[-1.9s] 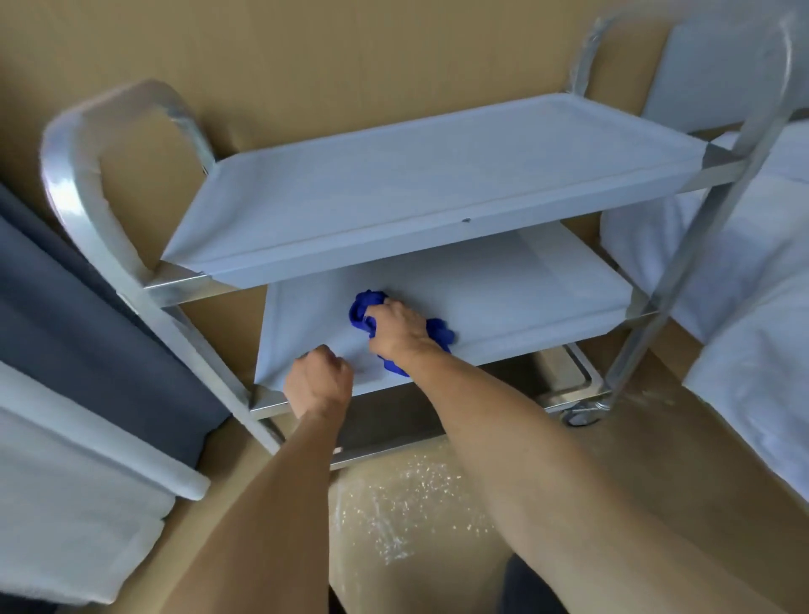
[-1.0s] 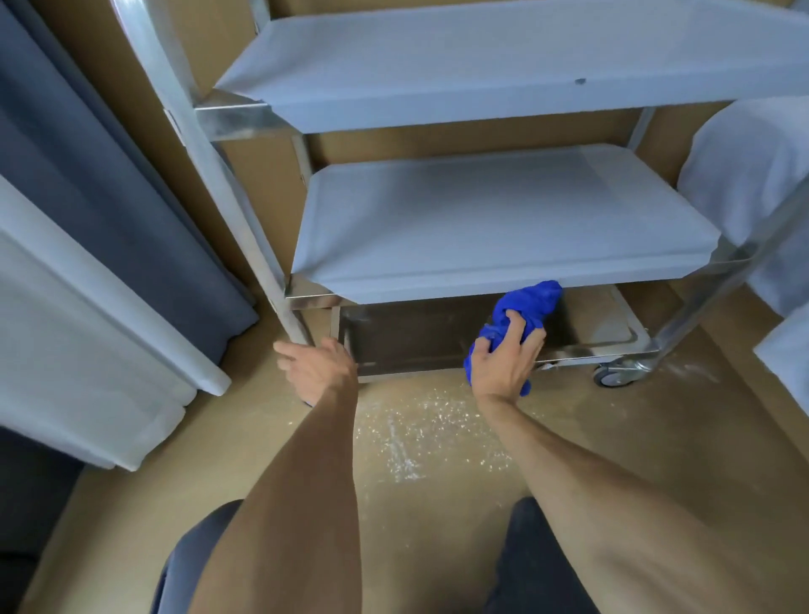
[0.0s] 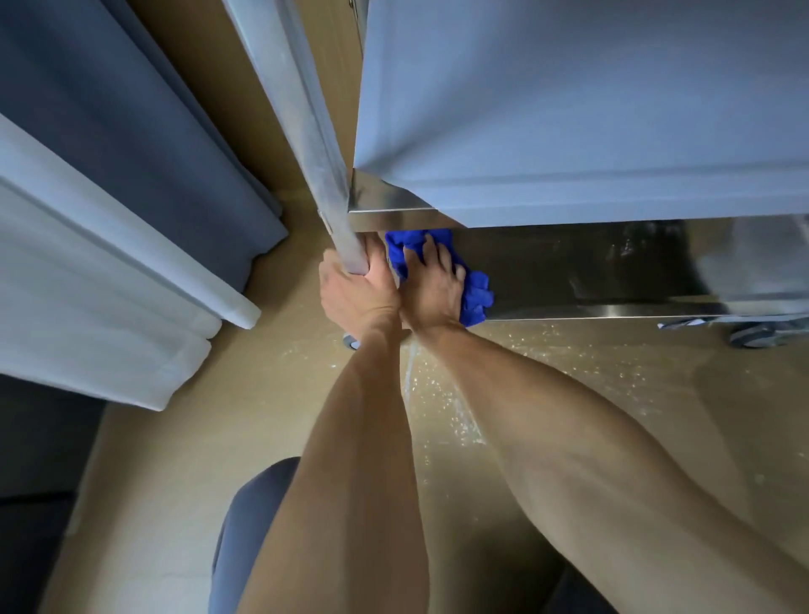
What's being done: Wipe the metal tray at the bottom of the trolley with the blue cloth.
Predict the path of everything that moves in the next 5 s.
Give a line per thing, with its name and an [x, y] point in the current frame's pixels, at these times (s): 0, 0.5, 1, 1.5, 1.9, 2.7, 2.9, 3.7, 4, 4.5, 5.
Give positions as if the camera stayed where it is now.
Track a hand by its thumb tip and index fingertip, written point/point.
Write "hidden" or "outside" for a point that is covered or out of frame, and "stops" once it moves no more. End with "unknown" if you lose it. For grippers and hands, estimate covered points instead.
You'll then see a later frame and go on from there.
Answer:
blue cloth: [440, 271] [452, 256] [512, 249] [485, 251] [632, 263] [514, 277] [643, 282] [590, 296] [552, 295] [539, 294] [678, 294]
left hand: [363, 237]/[358, 263] [366, 253]/[360, 265] [389, 254]/[381, 265] [397, 262]/[390, 272] [420, 253]/[407, 264] [417, 257]/[409, 266] [419, 256]/[411, 264] [418, 258]/[411, 267] [421, 254]/[408, 265] [406, 264]/[396, 271] [540, 283]/[521, 298]
right hand: [405, 276]/[409, 261] [419, 263]/[419, 245] [473, 255]/[478, 236] [451, 252]/[457, 234] [594, 257]/[622, 243] [480, 286]/[490, 251] [596, 286]/[625, 262] [563, 337]/[590, 288] [531, 343]/[538, 291] [533, 344]/[539, 292] [641, 332]/[665, 291]

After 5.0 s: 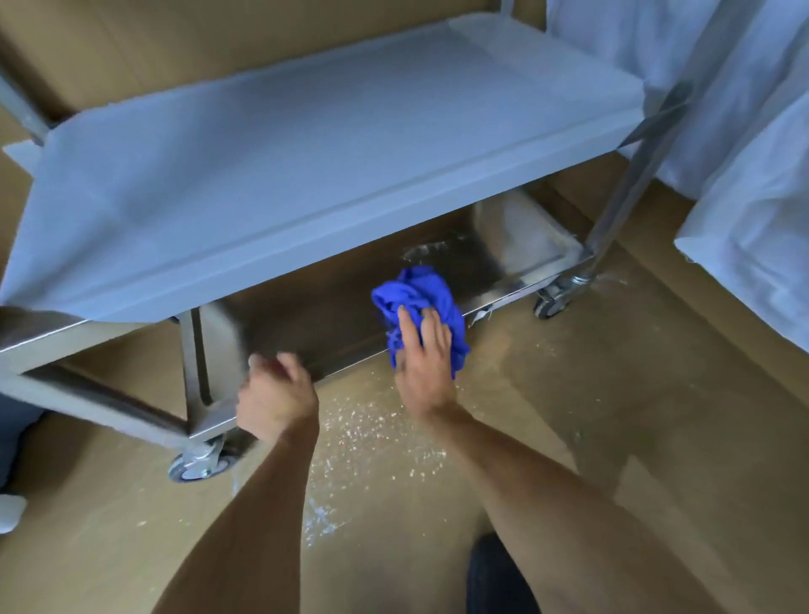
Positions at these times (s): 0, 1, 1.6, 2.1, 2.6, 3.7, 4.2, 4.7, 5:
blue cloth: [421, 311] [353, 294] [414, 312] [529, 270] [494, 276] [534, 232] [457, 259] [494, 240] [488, 251]
left hand: [276, 354]/[274, 373] [268, 343]/[270, 360] [273, 341]/[273, 356] [275, 340]/[275, 357] [375, 306]/[366, 317] stops
right hand: [408, 356]/[410, 313] [318, 309]/[323, 279] [391, 330]/[407, 309] [518, 271]/[532, 259] [465, 287]/[486, 265] [485, 225]/[518, 203] [421, 274]/[428, 244] [434, 229]/[446, 222] [459, 260]/[470, 228]

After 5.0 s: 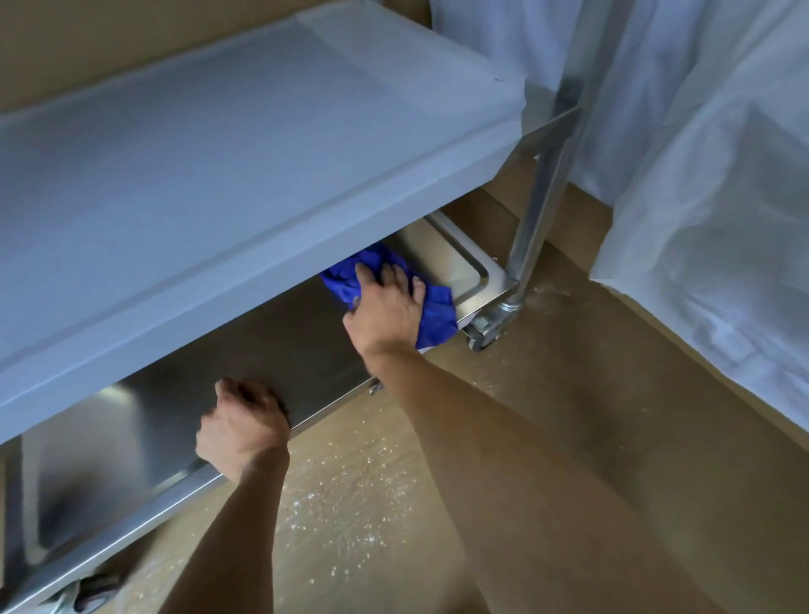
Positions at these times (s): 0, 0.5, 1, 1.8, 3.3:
blue cloth: [389, 294] [474, 253] [298, 310] [298, 371] [178, 412]
left hand: [245, 385]/[243, 401] [246, 380]/[243, 394] [242, 388]/[241, 402] [228, 391]/[229, 405] outside
right hand: [355, 311]/[365, 269] [392, 234]/[426, 218] [265, 336]/[262, 311] [286, 423]/[292, 395] [136, 412]/[140, 379]

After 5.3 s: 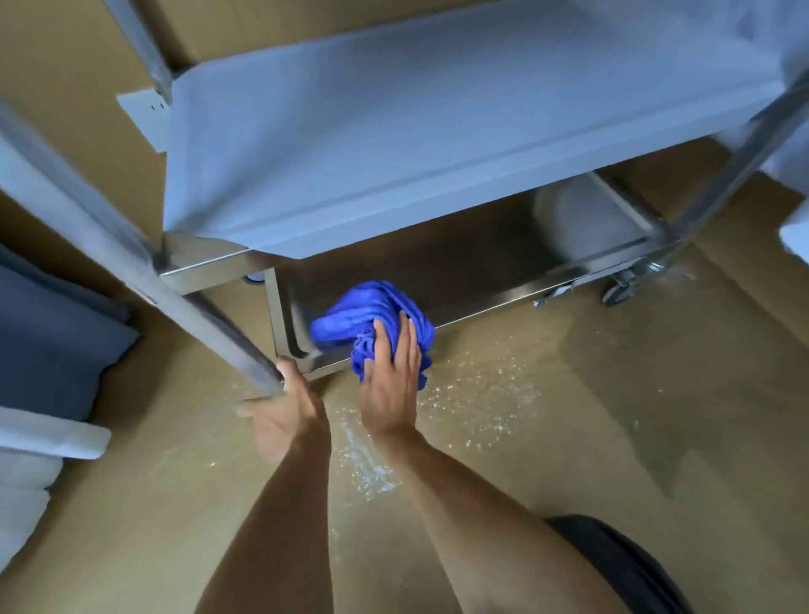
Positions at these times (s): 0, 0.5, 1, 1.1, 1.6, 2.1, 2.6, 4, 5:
blue cloth: [377, 323] [673, 242] [537, 257] [570, 253] [450, 261] [617, 219] [627, 214] [329, 292] [462, 305]
right hand: [370, 362]/[378, 321] [641, 255]/[667, 233] [528, 284]/[530, 255] [562, 268]/[577, 237] [415, 280]/[421, 246] [580, 224]/[634, 193] [594, 216]/[631, 190] [300, 287]/[306, 283] [471, 350]/[466, 300]

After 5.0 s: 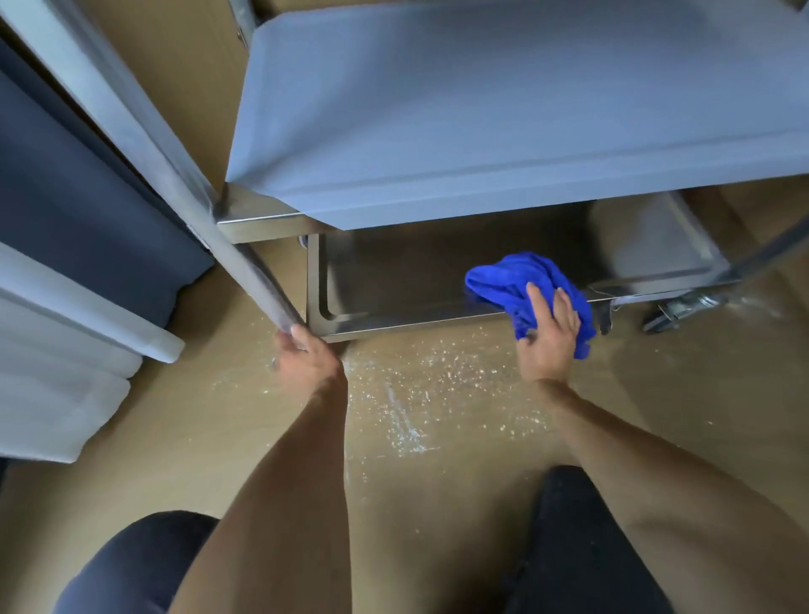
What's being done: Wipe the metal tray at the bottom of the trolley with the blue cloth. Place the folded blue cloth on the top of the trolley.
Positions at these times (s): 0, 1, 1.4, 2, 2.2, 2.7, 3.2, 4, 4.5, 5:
blue cloth: [532, 295] [576, 273] [715, 291] [575, 345] [564, 345] [633, 361] hidden hidden hidden hidden
left hand: [288, 328]/[295, 335] [416, 347]/[400, 341] [459, 343]/[433, 330] [520, 291]/[518, 323] [552, 270]/[535, 307] [585, 313]/[593, 324] unknown
right hand: [531, 341]/[537, 291] [564, 289]/[573, 267] [709, 302]/[729, 301] [602, 305]/[584, 308] [589, 299]/[574, 306] [685, 279]/[635, 285] unknown

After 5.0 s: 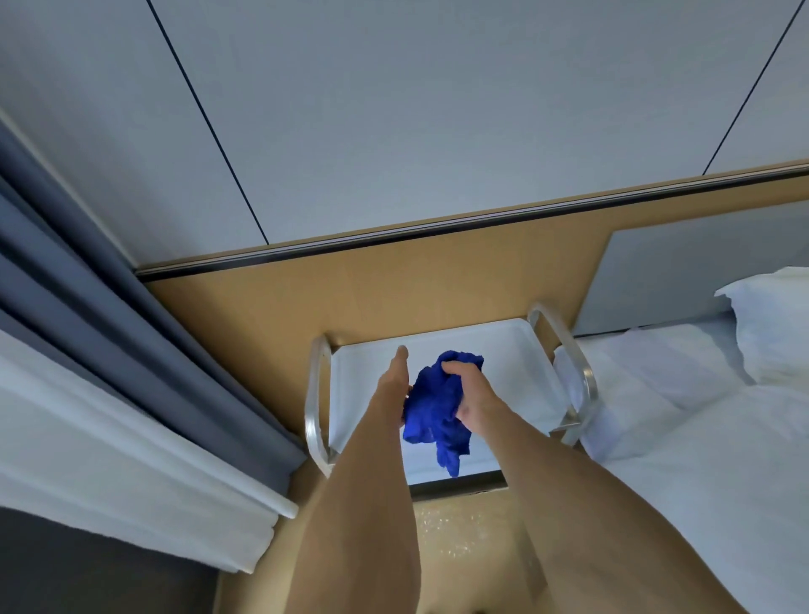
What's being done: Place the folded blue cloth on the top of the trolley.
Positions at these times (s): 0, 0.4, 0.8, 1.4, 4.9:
blue cloth: [439, 409] [443, 410] [438, 426] [438, 411] hidden
left hand: [411, 352]/[423, 391] [429, 375]/[431, 367] [411, 405]/[416, 421] [393, 381]/[396, 392] unknown
right hand: [437, 373]/[434, 369] [459, 384]/[453, 380] [439, 370]/[443, 380] [471, 375]/[474, 381] unknown

